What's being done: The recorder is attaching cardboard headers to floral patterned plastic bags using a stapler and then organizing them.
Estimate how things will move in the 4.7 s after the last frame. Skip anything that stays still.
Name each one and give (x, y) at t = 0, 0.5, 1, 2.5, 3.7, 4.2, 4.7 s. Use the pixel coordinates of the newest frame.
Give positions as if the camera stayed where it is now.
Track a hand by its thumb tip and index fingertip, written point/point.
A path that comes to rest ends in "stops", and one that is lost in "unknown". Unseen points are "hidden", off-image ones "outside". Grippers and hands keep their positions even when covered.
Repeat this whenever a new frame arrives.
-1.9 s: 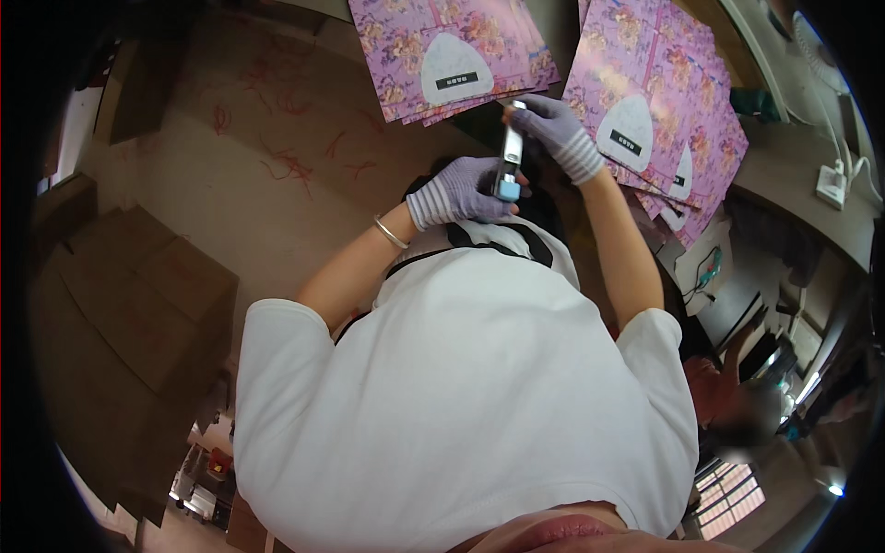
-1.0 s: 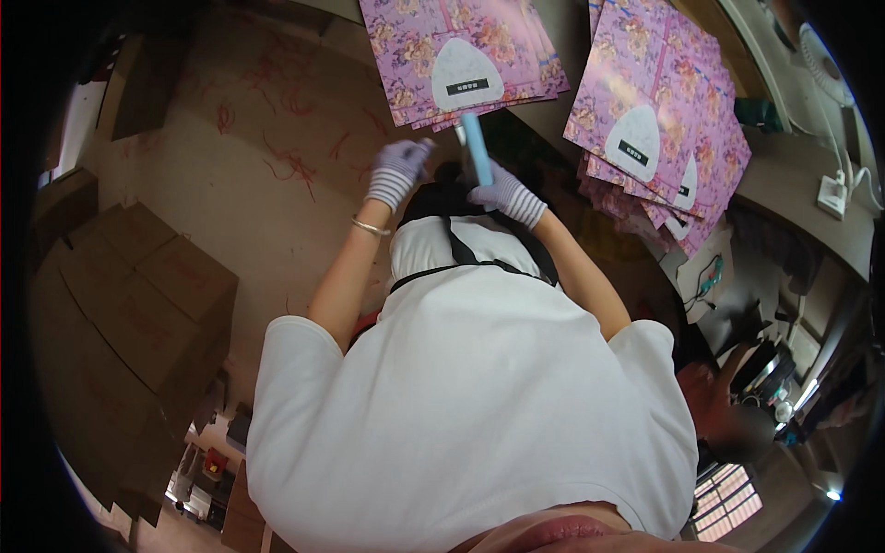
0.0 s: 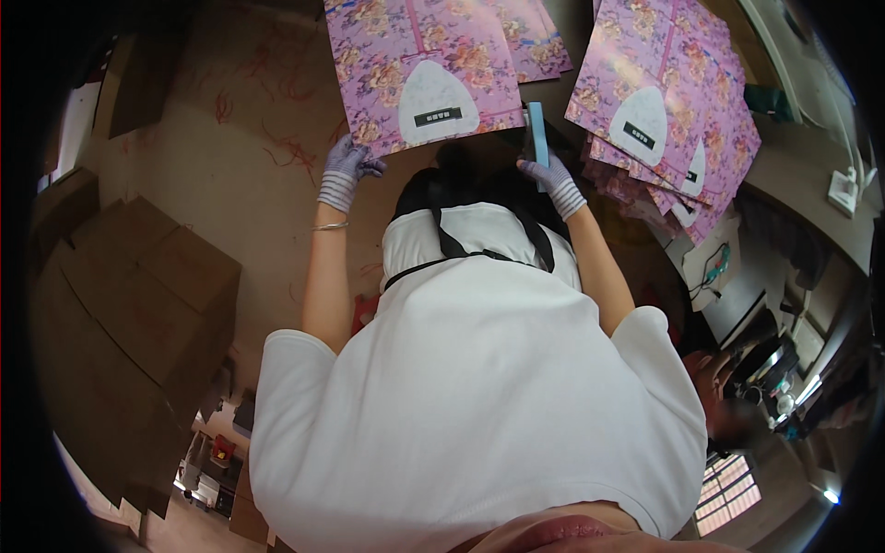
light blue stapler: (538, 135) (520, 138) (570, 147) (555, 186) (525, 116) (543, 180) (534, 164)
pink floral shirt-shaped packet: (420, 58) (423, 61) (432, 52) (698, 115) stops
pink floral shirt-shaped packet: (531, 37) (531, 37) (531, 37) (531, 37) (443, 43) (434, 66) (457, 56)
left hand: (365, 144)/(368, 135) (369, 150)/(374, 137) (414, 134)/(417, 130) (550, 89)/(549, 91) (390, 127)/(397, 121) (332, 113)/(356, 106) (416, 112)/(418, 111)
right hand: (516, 164)/(524, 151) (506, 164)/(511, 161) (559, 176)/(566, 180) (551, 210)/(565, 192) (509, 137)/(514, 144) (532, 206)/(537, 191) (525, 192)/(534, 176)

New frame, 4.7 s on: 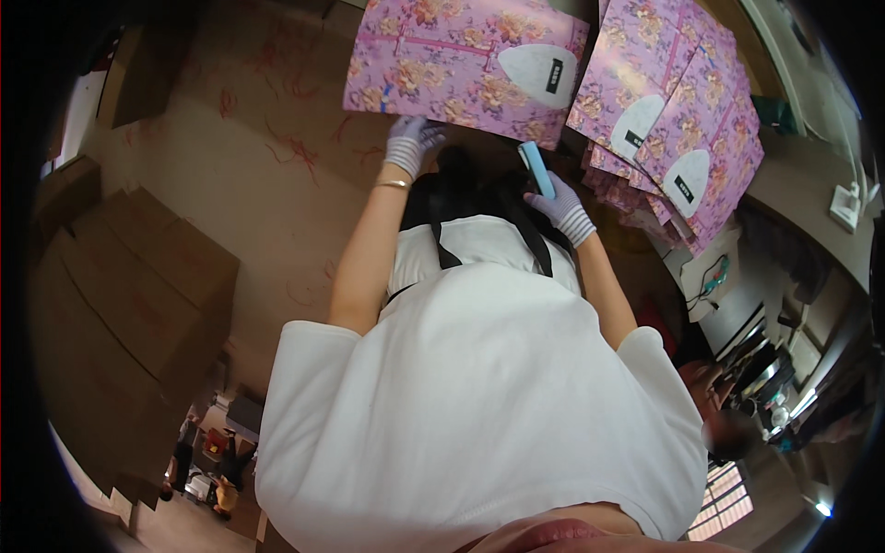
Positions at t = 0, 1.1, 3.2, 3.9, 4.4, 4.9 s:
light blue stapler: (536, 170) (484, 164) (580, 188) (512, 148) (474, 134) (518, 135)
pink floral shirt-shaped packet: (463, 58) (416, 75) (625, 41) (674, 116) stops
pink floral shirt-shaped packet: (555, 45) (555, 45) (555, 45) (461, 30) (464, 48) (413, 60)
left hand: (420, 113)/(422, 112) (457, 161)/(457, 151) (515, 83)/(521, 73) (423, 101)/(423, 101) (440, 128)/(441, 125) (450, 138)/(457, 130)
right hand: (527, 198)/(536, 181) (495, 190)/(497, 178) (562, 204)/(562, 203) (503, 174)/(510, 168) (467, 154)/(477, 160) (504, 163)/(507, 164)

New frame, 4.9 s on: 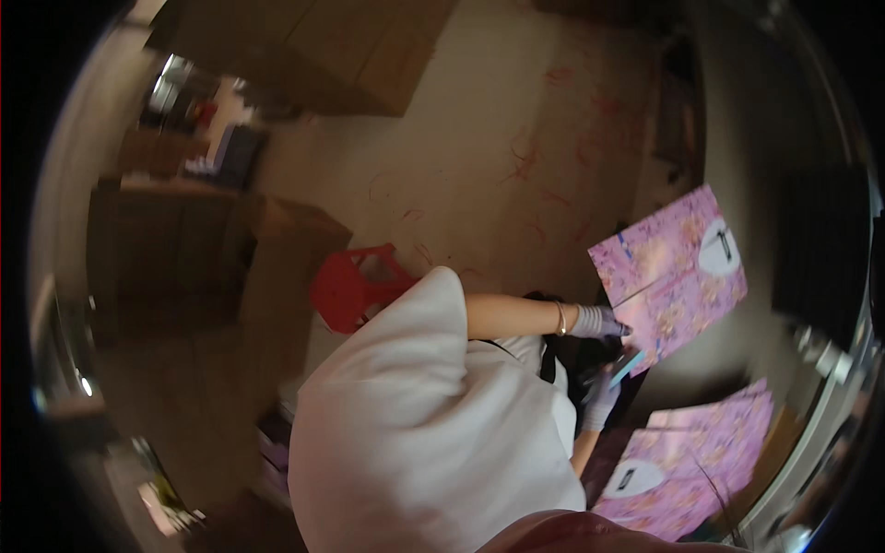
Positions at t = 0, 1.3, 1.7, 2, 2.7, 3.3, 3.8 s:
light blue stapler: (625, 368) (626, 360) (600, 359) (606, 340) (631, 369) (588, 520) (581, 530)
pink floral shirt-shaped packet: (671, 276) (684, 281) (673, 296) (673, 298) (651, 273) (737, 299) (675, 457)
left hand: (619, 325)/(624, 326) (621, 282)/(627, 284) (611, 303)/(612, 301) (613, 305)/(613, 303) (584, 265)/(590, 263) (695, 280)/(711, 269) (685, 428)/(693, 413)
right hand: (601, 366)/(597, 367) (617, 351)/(610, 341) (582, 361)/(586, 363) (591, 341)/(589, 350) (617, 363)/(610, 372) (586, 507)/(588, 516) (573, 526)/(574, 537)

